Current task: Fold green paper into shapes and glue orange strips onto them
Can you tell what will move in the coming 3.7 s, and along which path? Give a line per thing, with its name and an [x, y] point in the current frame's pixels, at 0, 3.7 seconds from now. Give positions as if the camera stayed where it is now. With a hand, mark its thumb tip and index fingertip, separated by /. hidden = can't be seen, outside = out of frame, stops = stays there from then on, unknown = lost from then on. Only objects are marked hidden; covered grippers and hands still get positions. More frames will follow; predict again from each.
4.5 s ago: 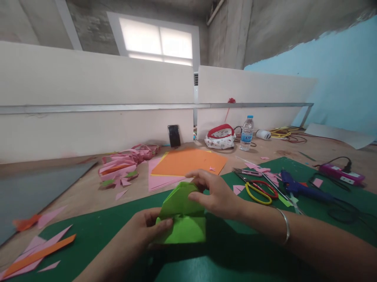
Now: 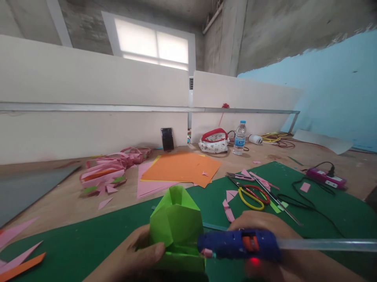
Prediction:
blue hot glue gun: [243, 244] [268, 192]
left hand: [170, 244]/[182, 223] [183, 238]/[178, 229]
right hand: [241, 266]/[229, 247] [200, 231]/[192, 228]

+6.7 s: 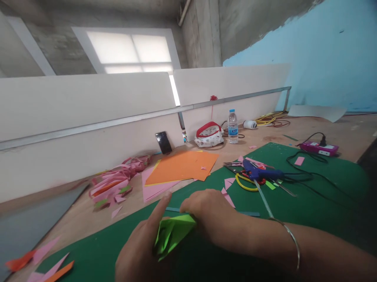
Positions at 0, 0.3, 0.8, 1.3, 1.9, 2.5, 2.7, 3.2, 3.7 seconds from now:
folded green paper: [173, 234] [173, 224] [177, 202] [181, 219] [173, 245] [170, 251] [173, 251] [174, 250] [177, 246]
blue hot glue gun: [257, 172] [257, 172] [257, 172] [258, 173] [256, 177] [205, 216] [203, 227] [199, 218] [200, 213]
right hand: [193, 220]/[192, 223] [196, 215]/[193, 220] [188, 220]/[183, 221] [274, 176]/[256, 168] [256, 210]/[234, 188] [219, 231]/[200, 225] [220, 240]/[201, 242] [204, 237]/[195, 233] [205, 233]/[196, 226]

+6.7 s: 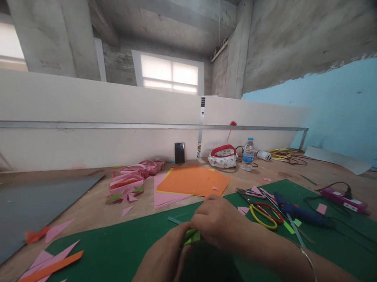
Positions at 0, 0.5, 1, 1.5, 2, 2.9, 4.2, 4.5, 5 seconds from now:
folded green paper: [192, 236] [197, 239] [195, 239] [197, 237] [197, 238] [193, 216] [194, 234] [193, 247] [194, 231]
left hand: [193, 243]/[200, 233] [193, 244]/[194, 242] [192, 244]/[190, 247] [192, 245]/[190, 250] [195, 244]/[191, 250] [189, 233]/[191, 216] [203, 232]/[197, 245] [205, 239]/[195, 255] [196, 230]/[192, 250]
right hand: [195, 227]/[200, 234] [200, 231]/[205, 240] [200, 233]/[200, 244] [201, 229]/[197, 232] [199, 232]/[187, 223] [214, 247]/[203, 177] [205, 227]/[201, 234] [204, 230]/[200, 237] [204, 228]/[198, 228]

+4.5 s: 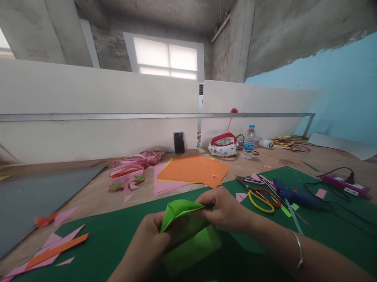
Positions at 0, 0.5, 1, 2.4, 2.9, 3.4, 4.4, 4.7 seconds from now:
folded green paper: [187, 231] [188, 217] [187, 211] [184, 203] [184, 205] [187, 215] [190, 236] [192, 239]
left hand: [198, 225]/[189, 239] [190, 216]/[187, 234] [186, 209]/[191, 215] [187, 210]/[187, 218] unknown
right hand: [199, 215]/[195, 222] [198, 214]/[193, 214] [198, 211]/[196, 213] [195, 208]/[196, 214] [200, 210]/[192, 211] [206, 203]/[202, 197] [187, 212]/[185, 215] [187, 215]/[190, 222]

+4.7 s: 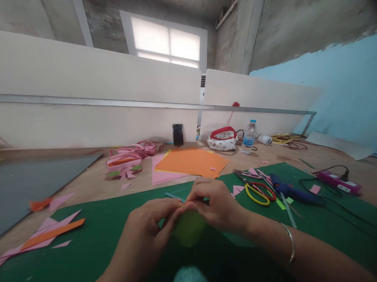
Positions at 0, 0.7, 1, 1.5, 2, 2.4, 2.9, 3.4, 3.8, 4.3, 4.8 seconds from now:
folded green paper: [190, 227] [185, 207] [183, 204] [194, 198] [200, 199] [180, 189] [183, 205] [185, 205] [186, 205] [186, 210] [186, 215]
left hand: [186, 211]/[192, 208] [167, 182]/[174, 181] [166, 185]/[173, 180] [174, 201]/[177, 177] [177, 203]/[187, 185] [168, 197]/[172, 193] [180, 197]/[186, 197] unknown
right hand: [185, 204]/[188, 211] [198, 186]/[196, 185] [199, 183]/[194, 180] [199, 176]/[195, 170] [200, 177]/[196, 172] [202, 172]/[199, 187] [190, 198]/[194, 206] [193, 197]/[187, 196] [196, 194]/[189, 188] [203, 194]/[192, 188] [211, 197]/[193, 196]

